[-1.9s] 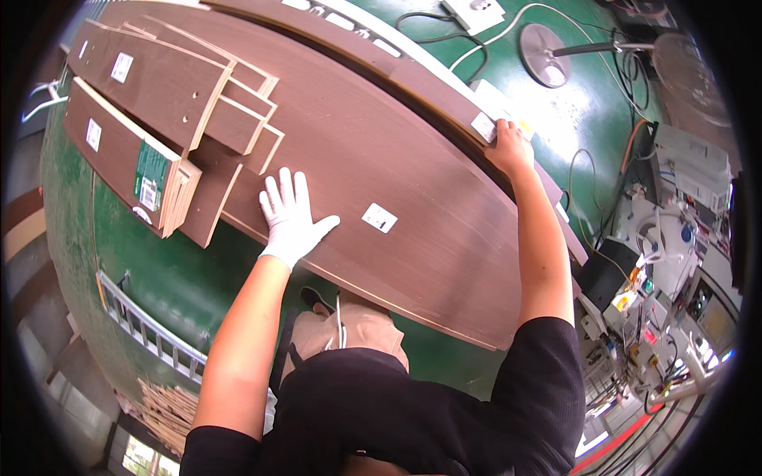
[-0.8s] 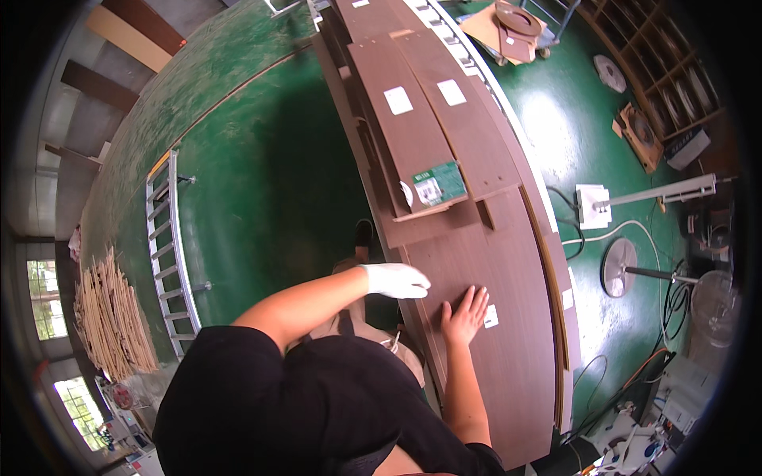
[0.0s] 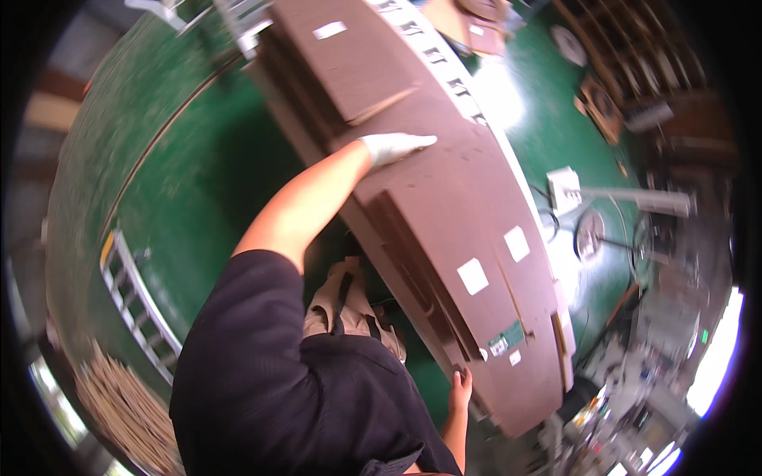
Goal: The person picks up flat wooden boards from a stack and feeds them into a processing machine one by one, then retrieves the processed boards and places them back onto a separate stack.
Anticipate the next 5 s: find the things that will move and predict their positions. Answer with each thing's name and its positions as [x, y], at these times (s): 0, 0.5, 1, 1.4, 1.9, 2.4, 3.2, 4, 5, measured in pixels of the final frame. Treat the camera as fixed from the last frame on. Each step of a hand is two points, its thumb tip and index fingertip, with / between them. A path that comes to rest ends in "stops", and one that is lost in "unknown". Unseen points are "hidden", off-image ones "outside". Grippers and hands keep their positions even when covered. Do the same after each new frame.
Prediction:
brown board with green label: [469, 271] [469, 271] [476, 294] [482, 321] [494, 330] [488, 328] [482, 304] [483, 353] [516, 382]
brown board with white sticker: [513, 239] [513, 239] [523, 264] [527, 289] [535, 301] [532, 302] [533, 286] [523, 320] [542, 351]
stack of brown boards: [443, 286] [443, 286] [469, 277] [485, 306] [488, 305] [485, 303] [497, 303] [473, 324] [501, 343]
left hand: [434, 140]/[426, 149] [418, 124]/[397, 119] [428, 148]/[413, 147] [462, 220]/[461, 218] [440, 195]/[434, 201] [427, 191]/[424, 198] [439, 182]/[433, 189] [418, 233]/[419, 242] unknown
right hand: [456, 374]/[464, 368] [412, 370]/[415, 366] [476, 346]/[475, 336] [473, 380]/[473, 377] [485, 368]/[484, 359] [489, 373]/[482, 358] [495, 373]/[491, 351] [486, 384]/[479, 373] [503, 383]/[500, 377]

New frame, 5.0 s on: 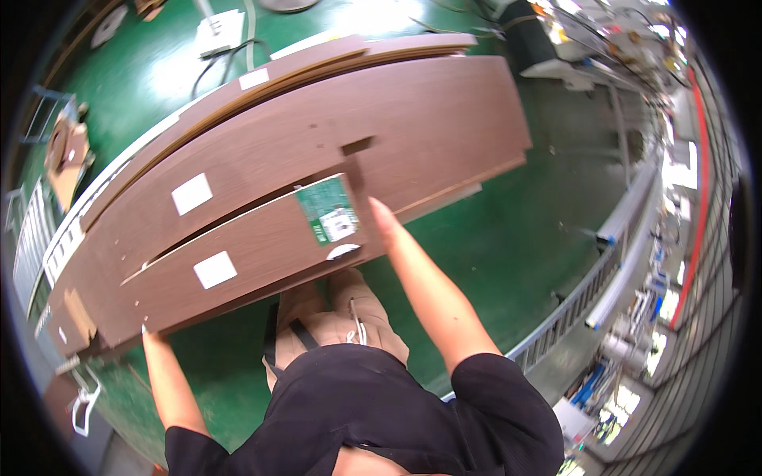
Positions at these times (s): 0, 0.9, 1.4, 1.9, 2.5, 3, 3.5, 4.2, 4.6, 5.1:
brown board with green label: [233, 259] [243, 271] [306, 243] [400, 169] [431, 121] [481, 131] [554, 188] [596, 90] [588, 60] [593, 68]
brown board with white sticker: [208, 188] [208, 198] [281, 158] [392, 90] [443, 71] stops
stack of brown boards: [238, 224] [241, 232] [300, 203] [399, 134] [425, 129] stops
right hand: [356, 194]/[335, 202] [357, 192]/[337, 199] [422, 170]/[404, 175] [493, 129]/[478, 131] [512, 116]/[509, 111] [510, 144]/[506, 141] [574, 228]/[566, 216] [599, 137]/[596, 136] [600, 99]/[595, 98] [607, 104]/[602, 104]

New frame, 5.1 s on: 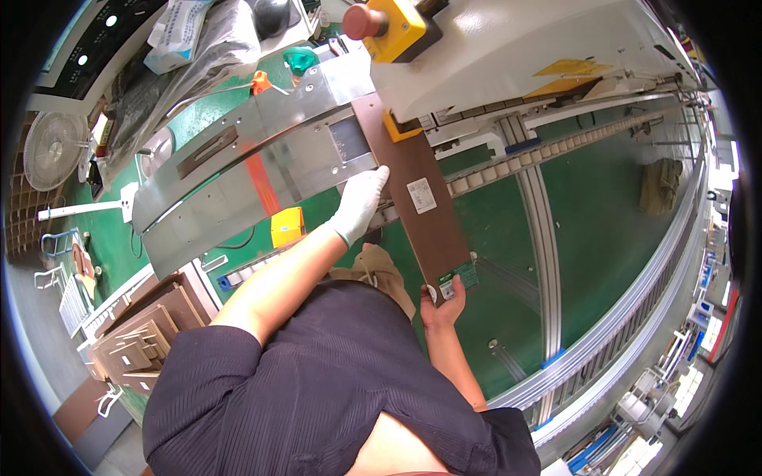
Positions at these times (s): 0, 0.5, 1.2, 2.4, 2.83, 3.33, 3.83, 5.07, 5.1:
brown board with green label: [420, 196] [496, 169] hidden hidden hidden hidden hidden hidden hidden
brown board with white sticker: [146, 383] [146, 383] [146, 383] [192, 344] [257, 271] [372, 216] [427, 195] hidden hidden
left hand: [381, 174]/[386, 182] [461, 146]/[453, 162] [194, 327]/[199, 322] [203, 359]/[202, 348] [186, 304]/[191, 288] [325, 195]/[334, 201] [394, 163]/[403, 169] [201, 318]/[206, 312] [197, 332]/[204, 326]
right hand: [458, 276]/[450, 273] [531, 247]/[521, 241] [285, 227]/[297, 219] [189, 344]/[192, 337] [323, 294]/[320, 272] [409, 292]/[407, 282] [465, 263]/[462, 254] [274, 245]/[276, 231] [273, 244]/[277, 233]

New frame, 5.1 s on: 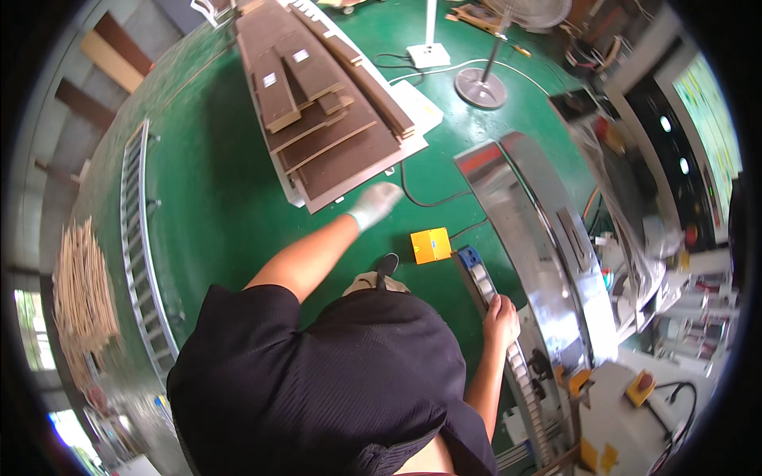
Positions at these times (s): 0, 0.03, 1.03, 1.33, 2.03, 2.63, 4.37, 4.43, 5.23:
brown board with white sticker: [273, 87] [273, 87] [270, 117] [305, 145] [498, 308] [537, 378] hidden hidden hidden
brown board with white sticker: hidden hidden hidden [273, 86] [273, 86] [273, 86] [273, 86] [273, 86] [271, 125]
left hand: [390, 191]/[392, 194] [366, 179]/[369, 186] [293, 176]/[293, 178] [349, 215]/[356, 214] [505, 255]/[505, 250] [539, 334]/[527, 338] [275, 142]/[276, 146] [270, 127]/[269, 132] [312, 185]/[314, 189]
right hand: [495, 296]/[501, 292] [493, 293]/[497, 292] [428, 235]/[435, 227] [364, 188]/[362, 185] [453, 385]/[452, 375] [467, 414]/[465, 400] [486, 269]/[486, 275] [489, 270]/[490, 277] [389, 204]/[401, 198]

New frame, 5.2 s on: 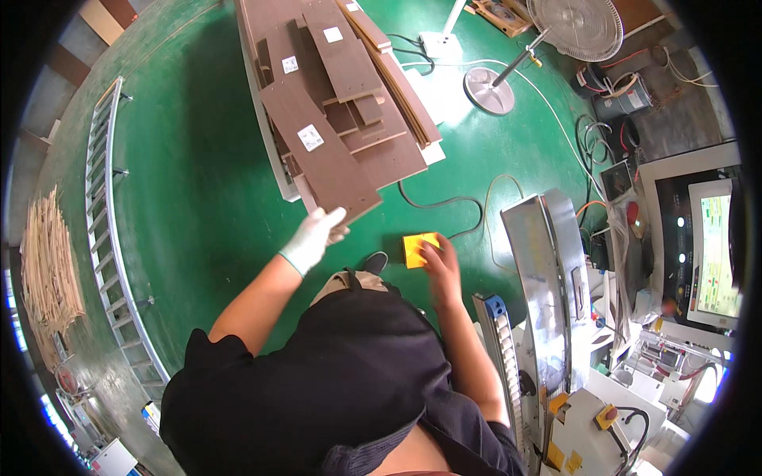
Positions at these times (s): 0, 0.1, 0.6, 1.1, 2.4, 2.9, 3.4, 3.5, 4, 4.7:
brown board with white sticker: [316, 148] [335, 166] [466, 266] [523, 386] [516, 443] [534, 474] hidden hidden hidden hidden
brown board with white sticker: [290, 65] [290, 65] [290, 65] [290, 65] [290, 65] [290, 65] [290, 65] [290, 65] [302, 91] [416, 238]
left hand: [339, 210]/[339, 212] [368, 230]/[372, 230] [381, 203]/[394, 204] [524, 341]/[518, 336] [519, 414]/[520, 409] [506, 313]/[500, 301] [260, 155]/[269, 160] [263, 134]/[267, 139] [299, 150]/[299, 155] [360, 211]/[373, 211]
right hand: [429, 248]/[435, 236] [412, 230]/[404, 219] [493, 333]/[495, 317] [436, 419]/[440, 411] [459, 470]/[464, 462] [532, 369]/[532, 367] [495, 290]/[496, 290] [494, 280]/[494, 281] [489, 279]/[491, 281] [462, 281]/[457, 269]

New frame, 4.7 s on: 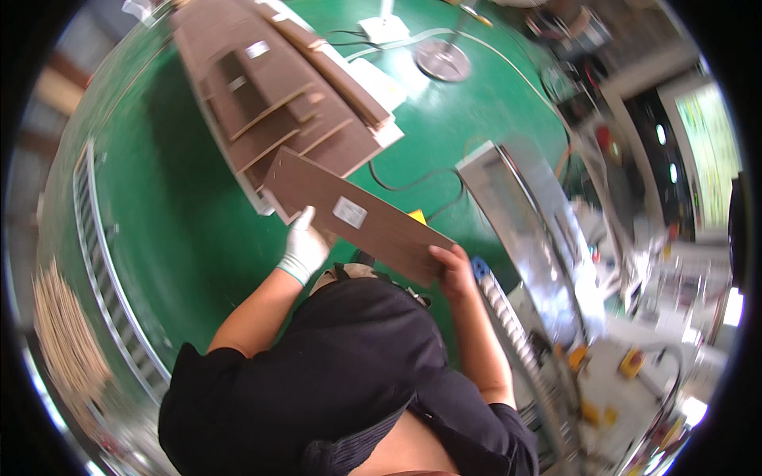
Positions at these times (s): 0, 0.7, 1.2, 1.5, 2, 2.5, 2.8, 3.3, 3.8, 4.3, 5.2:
brown board with white sticker: [357, 217] [528, 351] [551, 368] [556, 388] [555, 410] [574, 423] hidden hidden hidden hidden hidden
brown board with white sticker: [265, 59] [265, 59] [265, 59] [265, 59] [265, 59] [265, 59] [265, 59] [258, 64] [318, 126] [413, 201] [535, 341]
left hand: [314, 207]/[330, 203] [529, 308]/[519, 306] [539, 331]/[527, 337] [551, 353]/[536, 358] [538, 375]/[531, 368] [475, 232]/[468, 222] [282, 140]/[287, 141] [270, 106]/[270, 112] [355, 213]/[360, 205] [364, 147]/[379, 146] [529, 311]/[511, 311]
right hand: [431, 249]/[424, 238] [453, 395]/[456, 383] [476, 406]/[479, 393] [489, 421]/[490, 412] [512, 441]/[510, 449] [490, 298]/[500, 288] [482, 268]/[487, 264] [484, 259]/[489, 259] [401, 213]/[403, 199] [466, 286]/[468, 267] [473, 395]/[471, 378]

